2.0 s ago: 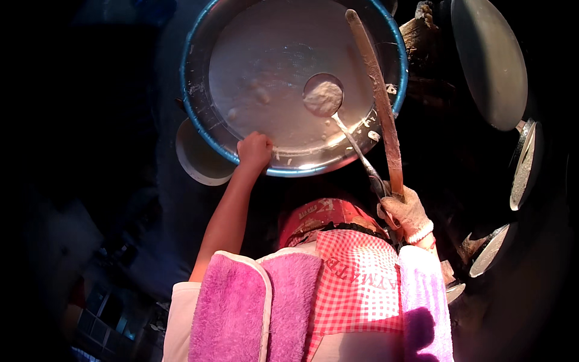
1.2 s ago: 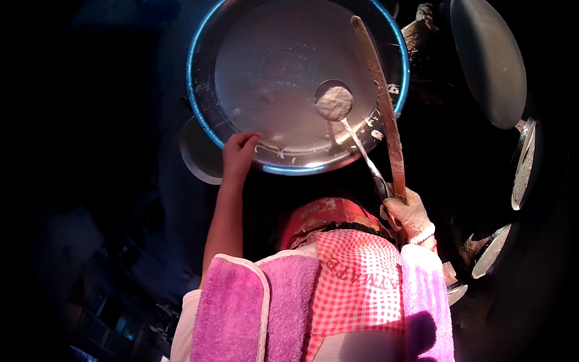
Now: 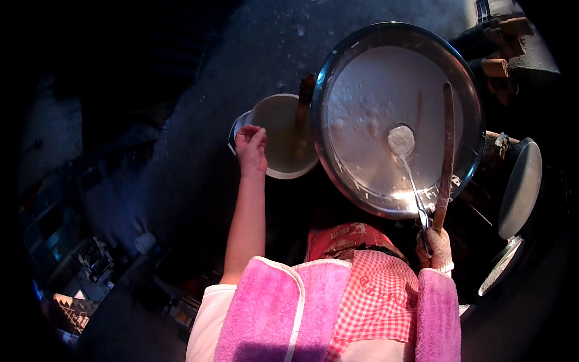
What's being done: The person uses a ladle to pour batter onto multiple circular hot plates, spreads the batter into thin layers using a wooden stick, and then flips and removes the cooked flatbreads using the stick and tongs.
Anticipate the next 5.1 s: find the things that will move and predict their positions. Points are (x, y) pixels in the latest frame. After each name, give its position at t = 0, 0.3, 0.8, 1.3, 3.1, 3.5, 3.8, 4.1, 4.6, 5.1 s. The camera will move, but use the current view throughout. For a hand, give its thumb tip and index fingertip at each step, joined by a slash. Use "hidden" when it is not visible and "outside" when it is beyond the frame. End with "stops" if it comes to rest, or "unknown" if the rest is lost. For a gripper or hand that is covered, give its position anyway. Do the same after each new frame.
metal ladle: (408, 169) (407, 167) (410, 168) (411, 168) (420, 177) (435, 191) (445, 201) (400, 172) (373, 137) (442, 178)
long flat wooden stick: (448, 158) (448, 157) (449, 158) (449, 158) (448, 163) (454, 169) (459, 180) (463, 188) (444, 179) (462, 204)
left hand: (262, 129)/(253, 127) (256, 127)/(249, 123) (261, 110)/(253, 99) (268, 116)/(261, 102) (269, 136)/(273, 139) (270, 140)/(252, 126) (391, 190)/(393, 189) (402, 185)/(402, 177) (367, 162)/(364, 154) (435, 192)/(441, 191)
right hand: (427, 228)/(421, 223) (426, 226)/(420, 221) (427, 226)/(421, 221) (427, 223)/(421, 219) (427, 222)/(425, 224) (435, 230)/(429, 231) (441, 237)/(435, 232) (459, 242)/(457, 219) (457, 243)/(449, 218) (459, 250)/(466, 235)

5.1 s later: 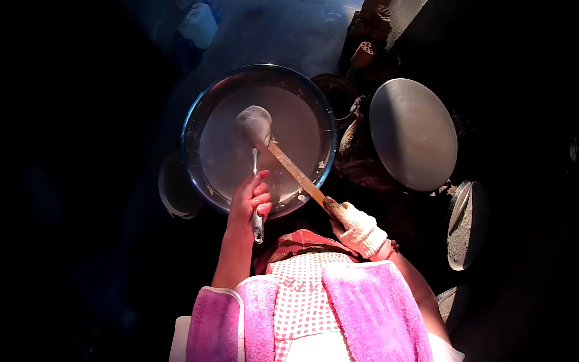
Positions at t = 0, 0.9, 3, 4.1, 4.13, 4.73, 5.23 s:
metal ladle: (255, 161) (229, 186) (240, 154) (249, 176) (250, 176) (245, 180) (254, 152)
long flat wooden stick: (297, 174) (301, 196) (427, 144) (433, 140) (422, 133) (416, 131) (429, 116)
left hand: (254, 175)/(266, 173) (210, 189)/(234, 184) (244, 167)/(248, 165) (251, 183)/(257, 181) (252, 181)/(258, 180) (249, 191)/(256, 186) (256, 169)/(265, 162)
right hand: (334, 221)/(327, 201) (347, 224)/(332, 215) (418, 170)/(419, 164) (426, 182)/(423, 175) (424, 179)/(420, 172) (445, 171)/(442, 157) (445, 160)/(442, 146)

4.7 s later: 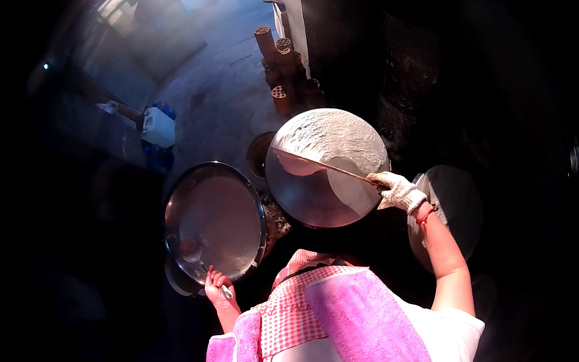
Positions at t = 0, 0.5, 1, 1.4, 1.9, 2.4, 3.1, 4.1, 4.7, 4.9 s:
metal ladle: (201, 263) (198, 243) (239, 197) (283, 228) (196, 240) (182, 258) (202, 261) (248, 226) (310, 238) (258, 237)
long flat wooden stick: (326, 166) (341, 137) (317, 163) (343, 223) (275, 197) (352, 208) (345, 224) (384, 172) (326, 206) (352, 198)
left hand: (207, 270)/(210, 265) (204, 254)/(208, 247) (246, 237)/(235, 218) (269, 276)/(268, 254) (202, 264)/(207, 252) (190, 273)/(195, 265) (207, 276)/(214, 265) (247, 254)/(252, 241) (311, 242)/(316, 241) (260, 238)/(286, 231)
right hand: (380, 188)/(369, 175) (379, 174)/(371, 160) (367, 187)/(361, 176) (372, 266)/(373, 253) (276, 225)/(274, 225) (361, 245)/(357, 250) (371, 252)/(376, 254) (376, 218)/(377, 208) (338, 243)/(336, 234) (358, 245)/(358, 232)

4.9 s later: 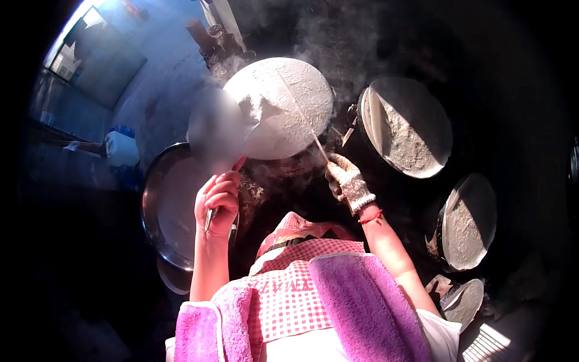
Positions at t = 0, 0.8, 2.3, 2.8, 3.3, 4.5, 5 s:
metal ladle: (217, 167) (201, 159) (306, 207) (380, 329) outside (406, 128) (383, 88)
long flat wooden stick: (305, 120) (468, 176) (492, 348) hidden outside (421, 198) (406, 154)
thin round flatbread: (406, 127) (406, 127) (441, 349) outside outside outside outside
left hand: (219, 168)/(243, 155) (174, 183)/(199, 175) (269, 217)/(288, 220) (358, 328)/(363, 331) outside (390, 140)/(394, 143) (378, 109)/(378, 106)
right hand: (326, 163)/(323, 154) (437, 183)/(438, 180) (467, 351)/(469, 346) unknown

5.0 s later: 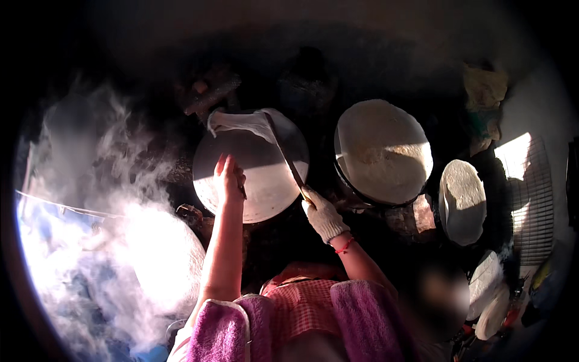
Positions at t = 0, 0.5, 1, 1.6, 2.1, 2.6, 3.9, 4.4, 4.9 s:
metal ladle: (217, 140) (177, 244) (167, 275) (164, 299) (160, 292) (165, 297) (231, 229) (187, 226) (182, 263)
long flat wooden stick: (287, 158) (253, 153) (276, 137) (238, 156) (237, 177) (263, 139) (278, 188) (245, 174) (323, 148)
left hand: (231, 158)/(230, 156) (197, 274)/(192, 260) (200, 293)/(190, 283) (199, 311)/(188, 302) (190, 303)/(181, 293) (193, 310)/(185, 298) (252, 274)/(235, 254) (216, 261)/(214, 245) (205, 285)/(204, 269)
right hand: (306, 201)/(306, 191) (289, 186)/(286, 176) (303, 169)/(300, 163) (271, 173)/(267, 171) (282, 191)/(279, 184) (310, 143)/(300, 137) (331, 203)/(325, 192) (257, 190)/(255, 199) (342, 165)/(343, 175)

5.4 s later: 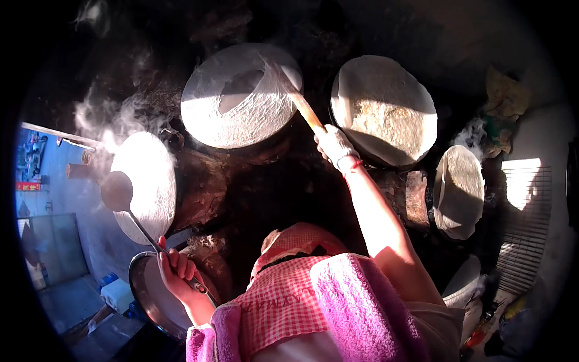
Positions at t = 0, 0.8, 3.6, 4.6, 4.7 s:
metal ladle: (142, 230) (132, 243) (278, 166) (288, 231) (294, 233)
long flat wooden stick: (299, 101) (286, 94) (429, 72) (524, 253) (525, 264)
thin round flatbread: (384, 110) (384, 110) (364, 117) (459, 228) (461, 242)
left hand: (160, 256)/(162, 236) (157, 263)/(153, 250) (258, 223)/(285, 198) (266, 253)/(283, 248) (271, 255)/(287, 250)
right hand: (316, 128)/(318, 141) (293, 134)/(296, 126) (424, 95)/(421, 86) (513, 256)/(513, 249) (510, 270)/(510, 263)

